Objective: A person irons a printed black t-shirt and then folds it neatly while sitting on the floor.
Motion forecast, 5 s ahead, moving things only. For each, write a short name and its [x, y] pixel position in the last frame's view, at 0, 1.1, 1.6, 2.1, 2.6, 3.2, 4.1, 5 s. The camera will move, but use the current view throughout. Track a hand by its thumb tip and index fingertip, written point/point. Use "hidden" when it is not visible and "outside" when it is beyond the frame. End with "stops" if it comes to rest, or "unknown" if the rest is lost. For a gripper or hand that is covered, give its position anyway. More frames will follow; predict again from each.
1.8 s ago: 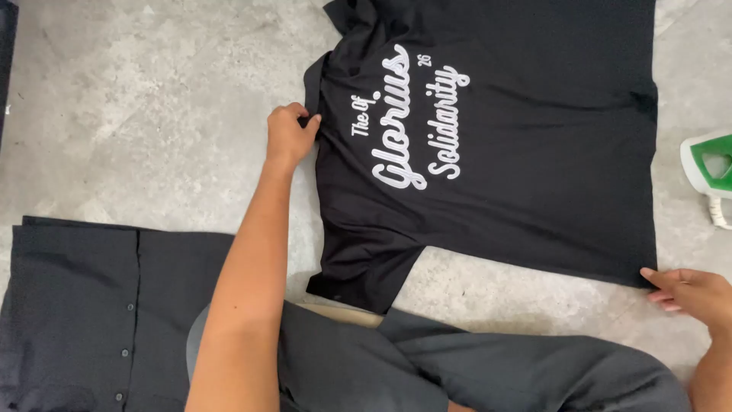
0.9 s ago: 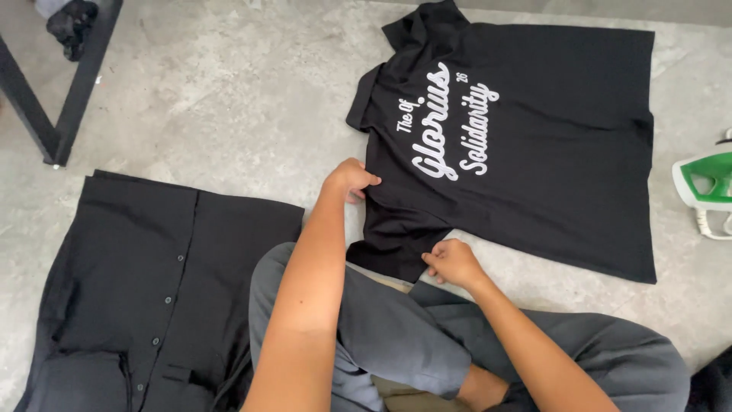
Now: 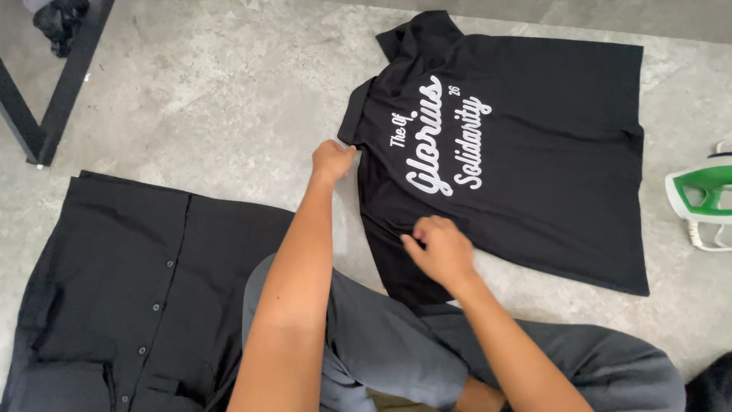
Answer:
black t-shirt with white lettering: [499, 152] [491, 154] [499, 153] [490, 148] [486, 148] [477, 158] [482, 154] [503, 135]
left hand: [350, 150]/[344, 158] [352, 168]/[343, 169] [346, 168]/[340, 166] [447, 239]/[446, 217] [429, 243]/[428, 238] [409, 95]/[409, 78] [429, 49]/[426, 27] [386, 225]/[366, 225]
right hand: [407, 241]/[421, 242] [409, 162]/[411, 138] [423, 165]/[425, 143] [528, 207]/[532, 184] [538, 191]/[541, 178] [599, 127]/[607, 118] [647, 85]/[672, 71] [448, 251]/[455, 255]

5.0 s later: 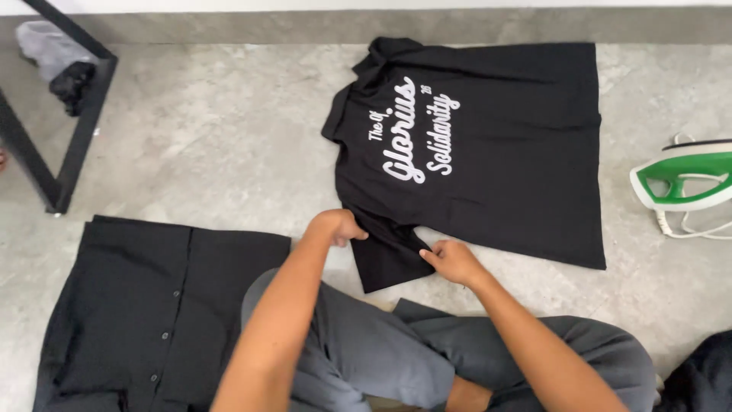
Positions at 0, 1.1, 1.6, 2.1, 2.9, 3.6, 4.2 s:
black t-shirt with white lettering: [467, 143] [462, 146] [466, 141] [452, 142] [452, 149] stops
green and white clothes iron: [686, 176] [686, 176] [686, 176] [686, 176] [686, 176] [686, 176] [708, 152]
left hand: [364, 238]/[346, 240] [337, 236]/[335, 231] [392, 238]/[391, 221] [410, 262]/[403, 252] [409, 237]/[418, 230] [422, 238]/[424, 228] [424, 242]/[424, 232]
right hand: [422, 255]/[431, 259] [416, 277]/[419, 280] [468, 250]/[482, 259] [510, 225]/[519, 197] [515, 198]/[535, 181] [565, 198]/[562, 197] [714, 168]/[722, 171]

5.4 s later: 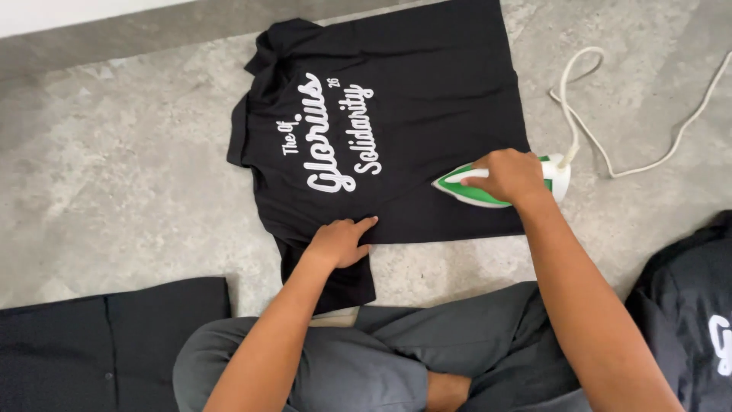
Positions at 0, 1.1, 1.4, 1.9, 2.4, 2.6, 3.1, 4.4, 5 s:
green and white clothes iron: [503, 183] [496, 186] [513, 167] [512, 166] [528, 176] [531, 172] [487, 183] [461, 188] [469, 195]
left hand: [367, 246]/[373, 219] [370, 242]/[374, 221] [371, 242]/[373, 222] [372, 241]/[373, 223] [372, 240]/[374, 221] [371, 242]/[375, 221] [368, 237]/[362, 227] [365, 244]/[354, 225] [365, 244]/[353, 225]
right hand: [467, 182]/[476, 174] [461, 177]/[471, 170] [487, 139]/[504, 137] [488, 137]/[501, 137] [511, 141]/[524, 141] [516, 136]/[527, 137] [452, 170]/[457, 163] [422, 174]/[425, 167] [425, 194]/[428, 183]

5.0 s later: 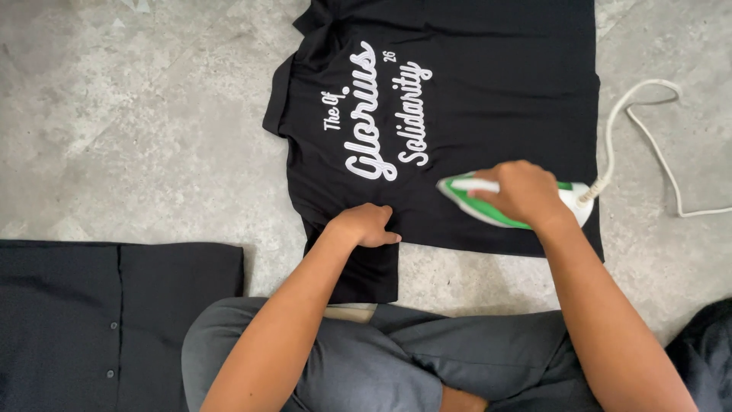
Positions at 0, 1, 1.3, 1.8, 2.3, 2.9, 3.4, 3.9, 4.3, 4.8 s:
black t-shirt with white lettering: [437, 119] [437, 119] [437, 119] [437, 119] [437, 119] [447, 149] [440, 143] [442, 129] [439, 128] [428, 125]
green and white clothes iron: [515, 199] [557, 204] [502, 213] [502, 207] [498, 225] [501, 243] [496, 234] [451, 208] [437, 189] [388, 170]
left hand: [397, 236]/[385, 212] [397, 237]/[383, 213] [398, 238]/[384, 214] [395, 241]/[382, 215] [397, 269]/[386, 235] [406, 300]/[390, 276] [327, 249]/[310, 236] [304, 188]/[286, 178] [288, 187]/[289, 189] [281, 166]/[285, 173]
right hand: [472, 193]/[476, 180] [519, 210]/[520, 198] [465, 213]/[464, 199] [464, 188]/[479, 181] [462, 212]/[476, 200] [458, 225]/[482, 216] [464, 221]/[470, 205] [419, 197]/[424, 183] [406, 181]/[410, 170] [358, 161]/[362, 149]

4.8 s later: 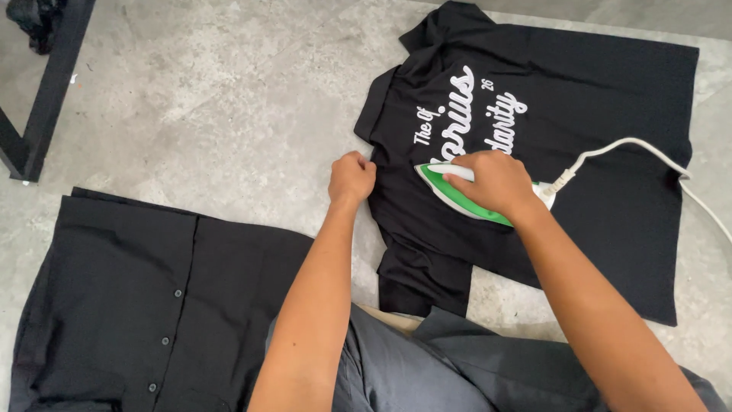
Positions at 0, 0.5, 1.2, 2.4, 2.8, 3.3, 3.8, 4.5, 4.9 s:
green and white clothes iron: [480, 191] [476, 198] [490, 206] [456, 194] [446, 189] [443, 180] [468, 204] [521, 216] [488, 221]
left hand: [365, 166]/[366, 174] [373, 155]/[373, 154] [396, 189]/[373, 195] [385, 205]/[377, 207] [372, 207]/[372, 213] stops
right hand: [453, 177]/[455, 166] [460, 187]/[464, 176] [471, 196]/[475, 183] [433, 180]/[436, 172] [424, 179]/[428, 169] [418, 167]/[422, 160] [442, 204]/[447, 190] [500, 205]/[500, 190] [467, 213]/[468, 198]

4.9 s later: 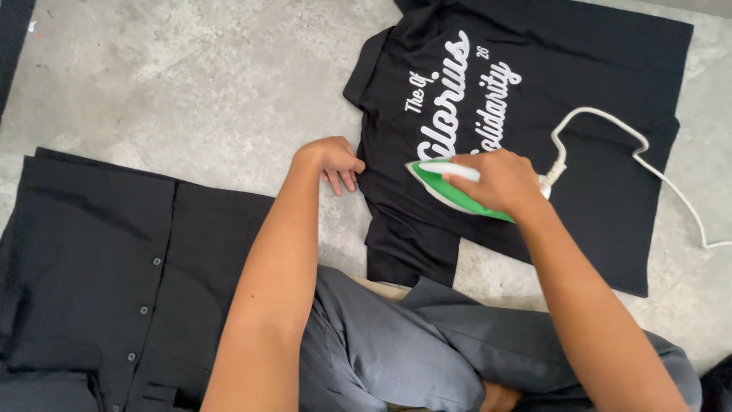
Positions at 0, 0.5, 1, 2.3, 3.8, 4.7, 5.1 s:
green and white clothes iron: [475, 188] [453, 179] [434, 184] [434, 165] [461, 188] [450, 185] [435, 179]
left hand: [358, 174]/[352, 183] [365, 187]/[354, 180] [350, 188]/[355, 184] [367, 175]/[357, 182] [352, 169]/[353, 181] [375, 206]/[356, 211] [362, 209]/[356, 214]
right hand: [453, 179]/[455, 164] [429, 172]/[430, 158] [407, 184]/[408, 171] [408, 147]/[415, 135] [435, 179]/[440, 166] [421, 175]/[427, 161] [408, 165]/[413, 153]

